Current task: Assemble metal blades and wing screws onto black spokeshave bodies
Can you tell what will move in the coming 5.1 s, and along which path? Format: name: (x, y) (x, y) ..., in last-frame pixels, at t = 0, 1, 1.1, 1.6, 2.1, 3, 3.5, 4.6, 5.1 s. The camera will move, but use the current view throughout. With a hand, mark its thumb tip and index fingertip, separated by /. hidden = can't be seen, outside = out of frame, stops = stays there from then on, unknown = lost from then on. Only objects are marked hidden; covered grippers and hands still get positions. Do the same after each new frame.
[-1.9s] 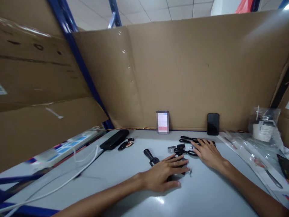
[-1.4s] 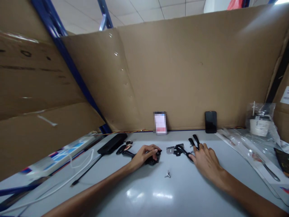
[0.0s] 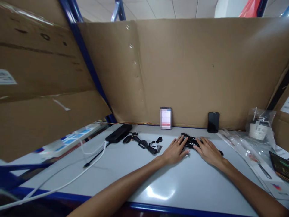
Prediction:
black spokeshave body: (195, 142) (194, 140) (193, 141) (193, 141) (202, 148) (199, 146) (206, 140) (215, 142) (215, 142)
black spokeshave body: (192, 145) (193, 145) (193, 145) (192, 145) (195, 154) (193, 143) (200, 140) (208, 142) (208, 142)
black cap plate: hidden hidden hidden hidden hidden hidden (188, 154) hidden (202, 164)
left hand: (189, 152)/(187, 138) (190, 158)/(191, 142) (190, 159)/(191, 144) (177, 145)/(186, 140) (192, 159)/(193, 142) (185, 147)/(185, 140) (189, 161)/(193, 143) (184, 140)/(184, 135) (198, 174)/(199, 153)
right hand: (194, 146)/(196, 139) (192, 148)/(194, 140) (192, 149)/(193, 140) (199, 150)/(193, 140) (205, 137)/(200, 133) (186, 156)/(189, 141) (208, 147)/(196, 142) unknown

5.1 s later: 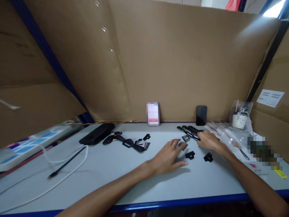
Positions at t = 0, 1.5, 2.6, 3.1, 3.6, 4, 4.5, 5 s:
black spokeshave body: (190, 133) (176, 146) (177, 148) (179, 153) stops
slotted metal blade: hidden (199, 144) (199, 144) (199, 144) (199, 144) (199, 144) (203, 142) (186, 140)
black cap plate: (190, 155) (190, 155) (193, 154) (183, 144) (181, 147) (186, 144) stops
left hand: (187, 165)/(188, 146) (172, 147)/(173, 144) (173, 152)/(173, 148) (174, 155)/(177, 153) (175, 156)/(179, 152) (175, 156)/(177, 150) (174, 156)/(177, 150) (173, 154)/(179, 151)
right hand: (199, 142)/(198, 141) (193, 142)/(192, 143) (194, 160)/(194, 155) (183, 143)/(180, 144) (182, 146)/(177, 147) (199, 135)/(197, 134) (199, 145)/(199, 141) (183, 141)/(186, 140)

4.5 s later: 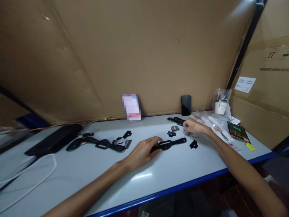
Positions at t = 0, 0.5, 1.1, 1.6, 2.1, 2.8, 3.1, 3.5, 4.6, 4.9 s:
slotted metal blade: (186, 131) (168, 131) (166, 131) (163, 137) (164, 145) (165, 147) (165, 147) (166, 146) (164, 149) (164, 149)
black cap plate: (171, 134) (171, 134) (171, 134) (171, 134) (171, 134) (171, 134) (171, 134) (171, 134) (166, 145) (165, 146)
right hand: (185, 134)/(185, 130) (168, 132)/(170, 131) (170, 135)/(168, 130) (167, 134)/(162, 134) (168, 139)/(163, 140) (173, 127)/(169, 128) (182, 120)/(179, 122) (191, 125)/(191, 126) (166, 142)/(164, 143) (166, 144)/(164, 144)

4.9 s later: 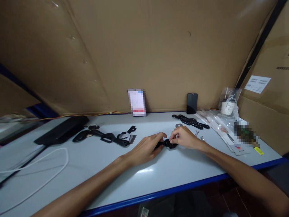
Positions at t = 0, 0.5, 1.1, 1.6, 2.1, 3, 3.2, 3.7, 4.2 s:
small silver wing screw: hidden (199, 131) (175, 136) (170, 141) stops
left hand: (161, 145)/(165, 141) (162, 144)/(166, 140) (168, 149)/(170, 136) (169, 149)/(167, 143) (169, 149)/(166, 145) (169, 148)/(168, 142) (169, 148)/(168, 144) (170, 146)/(170, 142) (170, 146)/(169, 142)
right hand: (171, 142)/(169, 142) (199, 129)/(199, 129) (174, 137)/(175, 138) (170, 143)/(171, 144) (171, 142)/(169, 146) (172, 146)/(171, 145) (170, 148)/(172, 147) (171, 142)/(171, 142) (170, 144)/(176, 145)

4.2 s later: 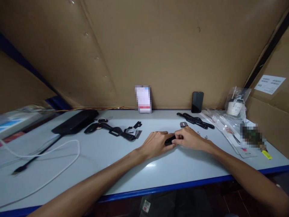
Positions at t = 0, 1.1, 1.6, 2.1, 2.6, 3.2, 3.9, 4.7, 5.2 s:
right hand: (174, 141)/(180, 143) (174, 138)/(175, 139) (175, 136)/(180, 142) (173, 138)/(179, 144) (173, 137)/(177, 144) (173, 133)/(175, 141) (179, 139)/(180, 138) (179, 141)/(178, 137) (178, 137)/(177, 139)

